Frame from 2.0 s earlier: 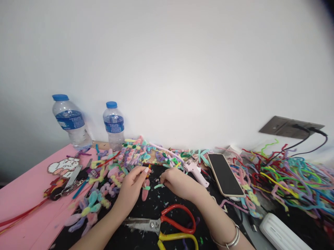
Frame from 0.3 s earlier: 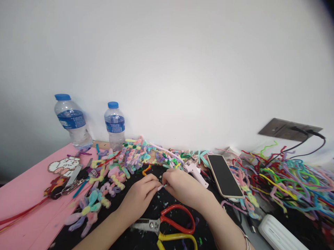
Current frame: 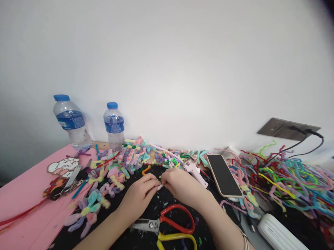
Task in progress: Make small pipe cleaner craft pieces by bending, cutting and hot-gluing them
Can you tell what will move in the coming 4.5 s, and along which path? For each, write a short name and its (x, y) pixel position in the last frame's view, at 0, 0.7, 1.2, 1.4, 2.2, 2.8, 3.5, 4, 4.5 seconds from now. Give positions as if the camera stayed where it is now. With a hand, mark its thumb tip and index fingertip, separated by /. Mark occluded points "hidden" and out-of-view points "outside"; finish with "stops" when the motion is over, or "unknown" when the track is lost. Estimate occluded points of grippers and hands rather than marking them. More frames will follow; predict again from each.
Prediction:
left hand: (158, 184)/(164, 189) (156, 184)/(161, 188) (152, 178)/(155, 184) (155, 178)/(158, 184) (156, 178)/(156, 186) (156, 179)/(153, 189) (158, 178)/(155, 186) stops
right hand: (168, 182)/(166, 187) (167, 180)/(166, 186) (160, 177)/(159, 181) (162, 173)/(163, 180) (159, 176)/(165, 181) stops

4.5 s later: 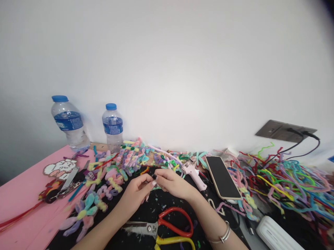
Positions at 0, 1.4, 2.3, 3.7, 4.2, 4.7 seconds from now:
pale pink hot glue gun: (193, 173) (193, 173) (193, 173) (197, 168) (214, 168) (191, 192)
left hand: (156, 180)/(153, 189) (153, 176)/(150, 187) (145, 186)/(147, 181) (159, 188)/(158, 183) (157, 192)/(157, 182) (157, 193)/(158, 184)
right hand: (155, 178)/(162, 185) (159, 172)/(162, 179) (165, 172)/(166, 175) (201, 175)/(198, 168) (205, 175)/(206, 179) (187, 199)/(185, 195)

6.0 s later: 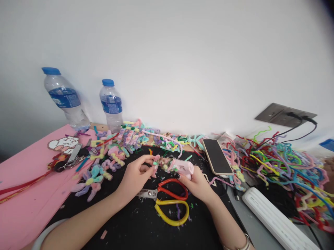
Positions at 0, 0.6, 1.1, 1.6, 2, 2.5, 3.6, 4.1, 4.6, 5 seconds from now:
pink pipe cleaner craft piece with mint bow: (156, 165) (153, 160) (148, 155) (151, 159) (154, 162) (154, 162) (150, 156) (147, 153) (149, 155) (155, 161)
pale pink hot glue gun: (182, 167) (193, 159) (202, 148) (186, 153) stops
long mint green pipe cleaner: (174, 169) (174, 169) (174, 169) (174, 169) (168, 168) (168, 174) (165, 160) stops
left hand: (155, 166)/(157, 160) (155, 160)/(154, 156) (151, 154)/(149, 151) (153, 157)/(152, 154) (157, 162)/(156, 157) (156, 163)/(156, 158) (151, 156)/(150, 152) (150, 153)/(148, 148) (151, 155)/(149, 150) (156, 164)/(155, 158)
right hand: (178, 174)/(178, 176) (185, 165)/(185, 167) (199, 154)/(198, 151) (193, 160)/(191, 150) (189, 163)/(184, 158) (185, 173)/(177, 175) (186, 162)/(180, 161) (192, 160)/(186, 157) (187, 165)/(183, 164) (176, 170)/(175, 166)

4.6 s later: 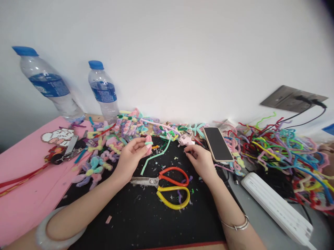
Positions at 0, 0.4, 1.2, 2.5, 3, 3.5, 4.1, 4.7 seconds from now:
pink pipe cleaner craft piece with mint bow: (148, 144) (155, 151) (165, 168) stops
left hand: (151, 145)/(149, 140) (156, 153)/(155, 148) (166, 170)/(169, 164) (167, 172)/(169, 168) stops
right hand: (187, 154)/(184, 153) (177, 159)/(175, 155) (176, 159)/(180, 162) (171, 160)/(174, 163) (168, 164)/(172, 162) (169, 163)/(173, 160) (171, 163)/(173, 160) (173, 163)/(171, 160)

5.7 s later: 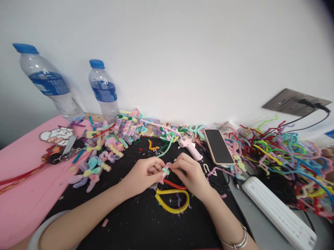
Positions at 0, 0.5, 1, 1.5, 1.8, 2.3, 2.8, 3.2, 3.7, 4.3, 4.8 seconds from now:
pink pipe cleaner craft piece with mint bow: (165, 171) (166, 170) (165, 171) (165, 172) (165, 172) (166, 171) (166, 173) (166, 173) (161, 161) (149, 148) (148, 145)
left hand: (166, 174)/(166, 170) (166, 173)/(166, 170) (166, 173)/(166, 171) (165, 174)/(166, 172) (165, 174)/(166, 172) (165, 173)/(167, 171) (165, 174)/(167, 172) (165, 174)/(167, 173) (162, 162)/(160, 158) (152, 147)/(149, 145) (151, 147)/(148, 144)
right hand: (174, 167)/(169, 171) (175, 167)/(168, 168) (172, 169)/(166, 169) (171, 170)/(165, 170) (170, 170)/(164, 170) (174, 167)/(170, 164) (173, 169)/(171, 170) (172, 169)/(170, 171) (187, 154)/(182, 156) (181, 160)/(177, 160) (200, 149)/(197, 142)

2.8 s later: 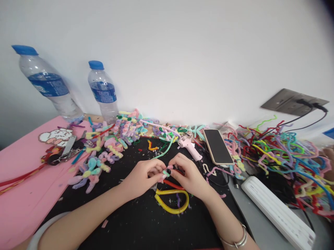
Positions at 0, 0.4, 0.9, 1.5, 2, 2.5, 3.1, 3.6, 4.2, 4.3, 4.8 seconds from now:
pink pipe cleaner craft piece with mint bow: (166, 173) (166, 173) (161, 161) (149, 148) (148, 145) (153, 151) (161, 167) stops
left hand: (165, 175)/(167, 173) (165, 175)/(167, 173) (162, 163)/(160, 159) (151, 148)/(149, 146) (150, 147)/(148, 144) (155, 153)/(153, 150) (160, 166)/(162, 165) (159, 166)/(161, 163) (161, 168)/(164, 170) stops
right hand: (172, 170)/(170, 170) (172, 169)/(170, 171) (186, 154)/(181, 156) (181, 160)/(176, 161) (199, 149)/(197, 142) (194, 148)/(191, 147) (203, 149)/(201, 155) (207, 178)/(202, 179) (169, 169)/(164, 170) (169, 169)/(164, 171) (170, 169)/(164, 166)

